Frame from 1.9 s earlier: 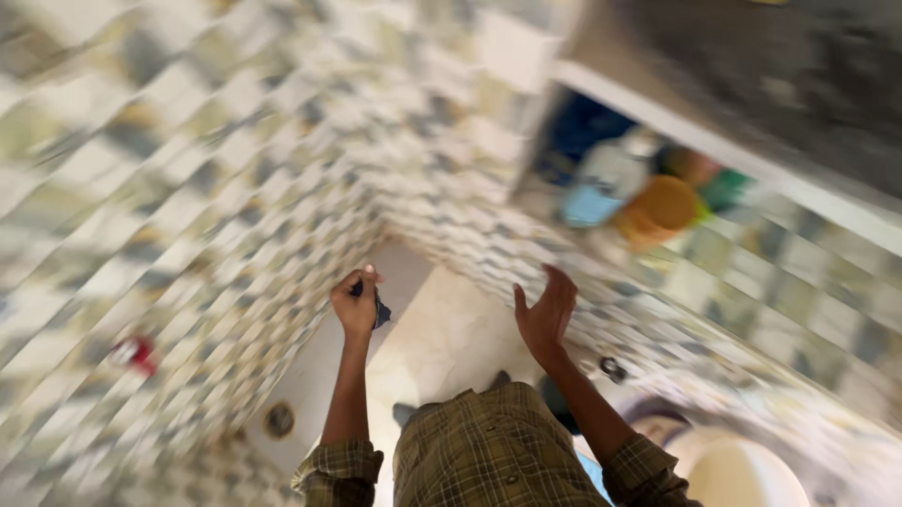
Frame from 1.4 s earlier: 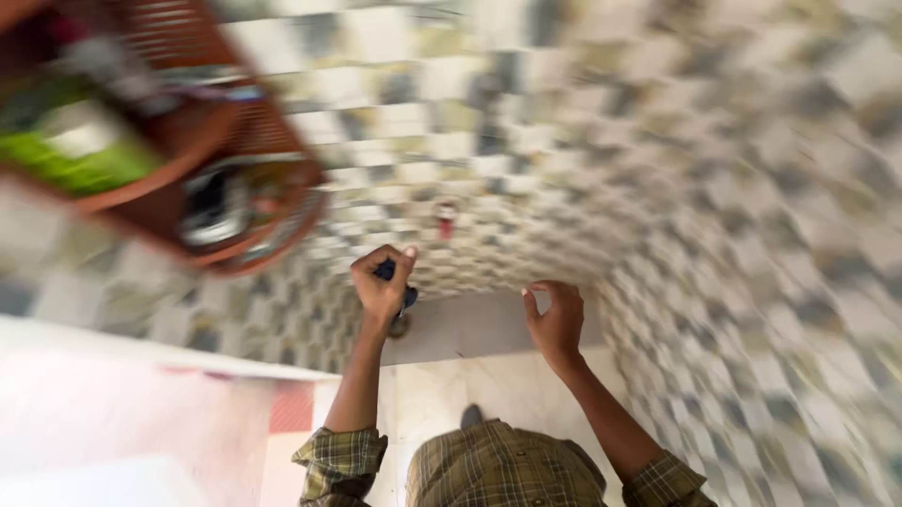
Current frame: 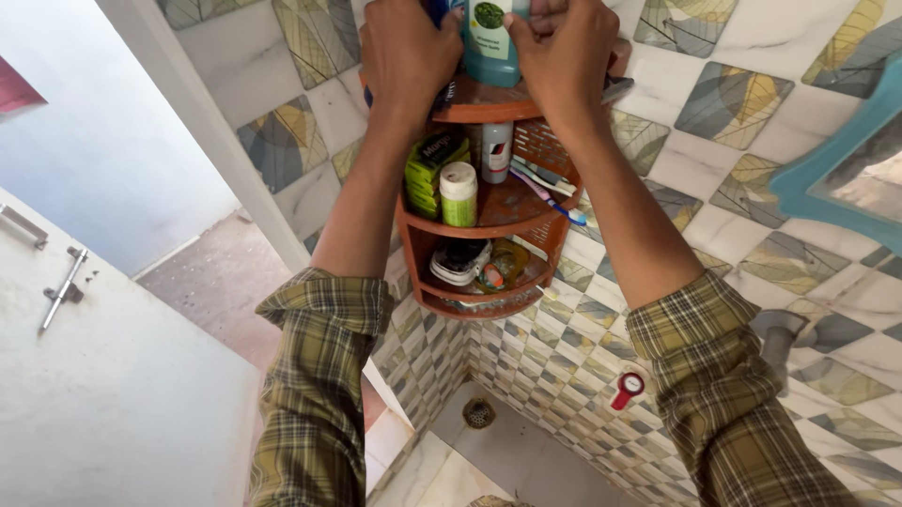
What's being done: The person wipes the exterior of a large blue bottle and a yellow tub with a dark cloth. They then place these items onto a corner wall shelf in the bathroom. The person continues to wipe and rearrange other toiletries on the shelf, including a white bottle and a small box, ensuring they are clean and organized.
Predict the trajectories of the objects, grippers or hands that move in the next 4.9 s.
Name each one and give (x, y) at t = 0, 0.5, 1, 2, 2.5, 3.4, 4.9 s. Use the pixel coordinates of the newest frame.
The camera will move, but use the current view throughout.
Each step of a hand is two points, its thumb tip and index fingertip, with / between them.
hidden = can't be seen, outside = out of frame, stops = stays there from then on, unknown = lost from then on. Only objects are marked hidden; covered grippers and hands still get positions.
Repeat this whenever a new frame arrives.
dark cloth: (444, 96) (450, 69) (455, 86) (786, 406) outside outside outside
blue bottle with red cap: (441, 11) outside outside (828, 288) outside outside outside
white bottle with red cap and teal liquid: (492, 24) (493, 18) (538, 7) (898, 347) outside outside outside
left hand: (453, 13)/(426, 4) outside outside (863, 418)/(814, 396) outside outside outside
right hand: (511, 14)/(537, 13) (490, 21)/(510, 7) (544, 7)/outside outside outside unknown

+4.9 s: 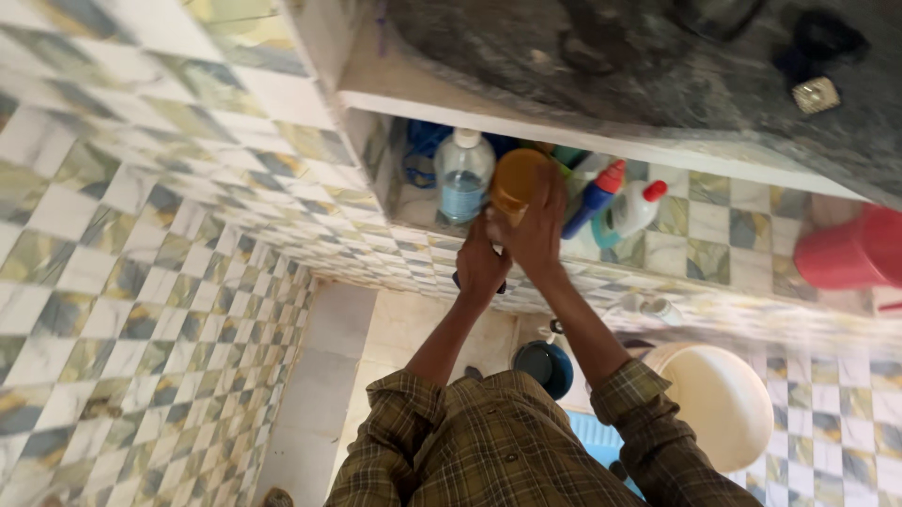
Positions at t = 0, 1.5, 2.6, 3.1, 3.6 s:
dark cloth: (461, 279) (301, 426) hidden hidden hidden
yellow-orange tub: (519, 186) (277, 417) hidden hidden hidden
left hand: (509, 238)/(485, 203) (349, 404)/(289, 370) unknown
right hand: (497, 206)/(543, 163) (353, 392)/(337, 331) unknown

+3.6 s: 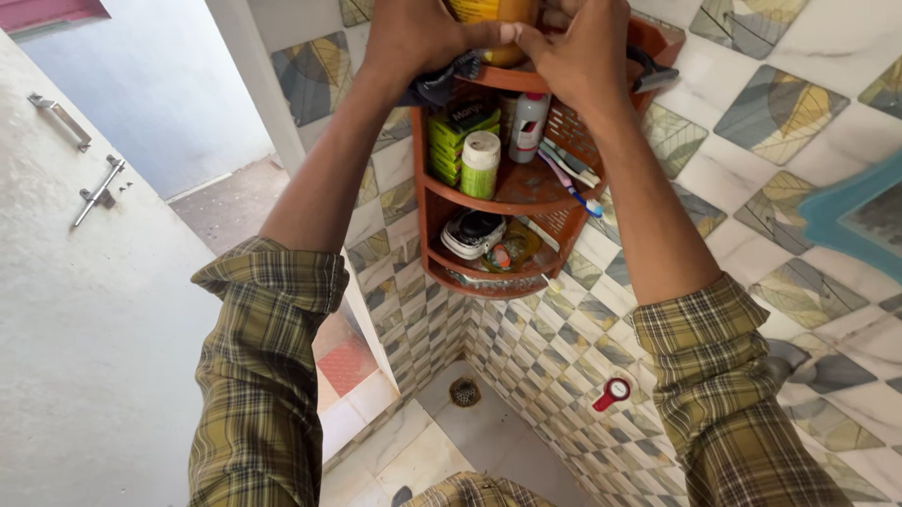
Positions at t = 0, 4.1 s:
left hand: (511, 34)/outside (458, 7)/outside
right hand: (514, 21)/outside (463, 9)/(506, 10)

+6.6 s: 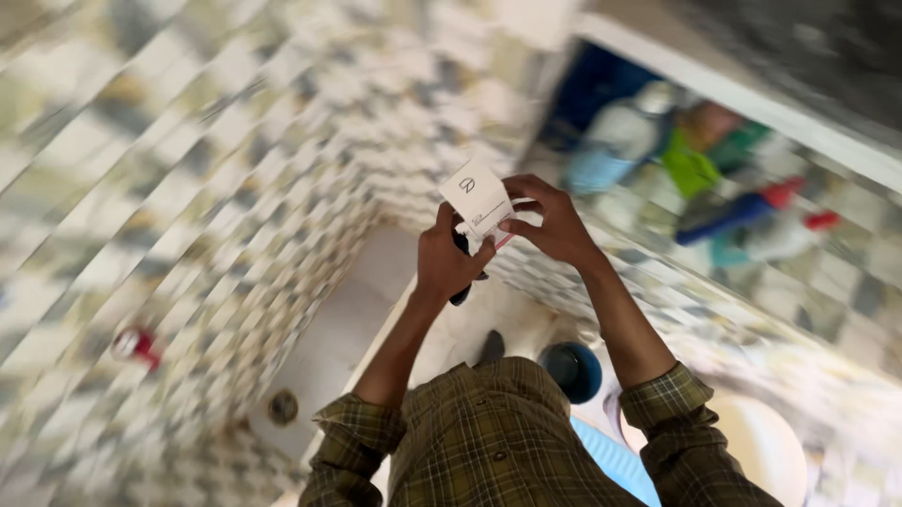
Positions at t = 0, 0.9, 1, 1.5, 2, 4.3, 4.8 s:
dark cloth: (461, 251) (594, 226) (596, 224) (600, 218) (552, 197) hidden hidden
small white box with red stripe: (479, 204) (677, 175) (681, 173) (683, 173) (683, 173) hidden hidden
large clear bottle with light blue contents: (615, 144) (615, 144) (615, 144) (622, 138) (574, 155) hidden hidden
left hand: (490, 240)/(464, 208) (674, 209)/(654, 173) (678, 211)/(655, 167) (649, 183)/(599, 114) (591, 192)/(553, 141) unknown
right hand: (501, 225)/(497, 188) (675, 235)/(678, 230) (669, 232)/(672, 227) (617, 216)/(627, 202) (579, 195)/(614, 159) unknown

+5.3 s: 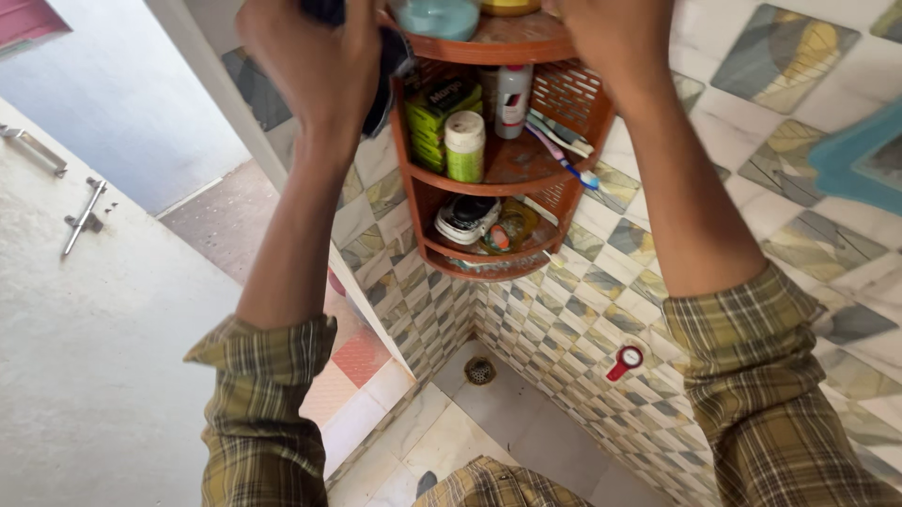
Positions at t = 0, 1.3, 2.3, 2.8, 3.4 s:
dark cloth: (381, 70) (464, 140) (420, 159) (478, 218) (487, 212)
black razor: hidden (602, 7) (540, 153) (538, 149) (537, 143)
left hand: outside (493, 101)/(481, 107) (446, 115)/(438, 121) (491, 209)/(484, 185) (500, 199)/(497, 176)
right hand: (545, 1)/(547, 3) (641, 33)/(621, 8) (564, 195)/(555, 167) (560, 188)/(555, 173) (555, 195)/(560, 189)

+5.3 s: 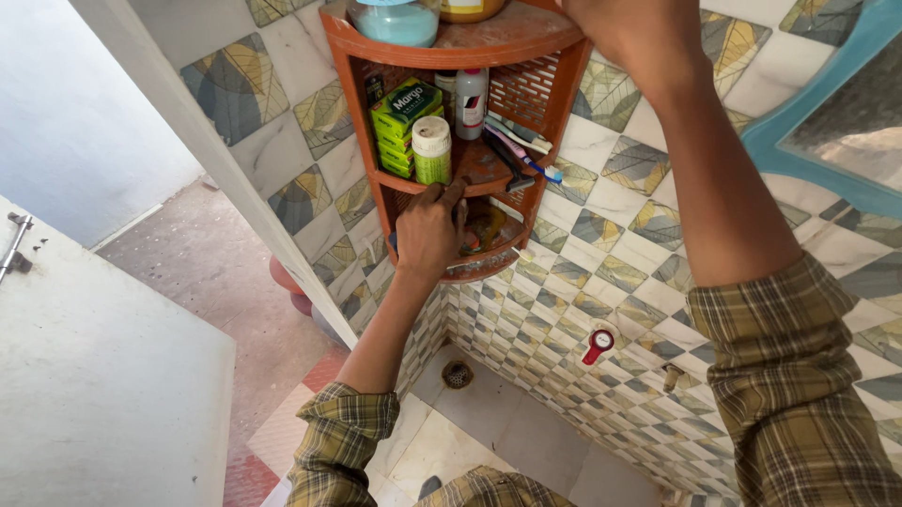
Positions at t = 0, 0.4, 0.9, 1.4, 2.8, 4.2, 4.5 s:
dark cloth: (457, 217) (460, 214) hidden hidden (534, 314) outside outside
small yellow and blue tube: hidden (556, 82) (512, 150) (488, 152) (472, 149) hidden hidden
left hand: (461, 203)/(464, 179) (466, 200)/(468, 177) (469, 203)/(471, 178) (469, 212)/(473, 179) (527, 293)/(538, 278) outside outside
right hand: outside/(596, 17) (561, 89)/(569, 69) (517, 164)/(524, 144) (496, 165)/(500, 150) (530, 334)/(541, 322) outside outside

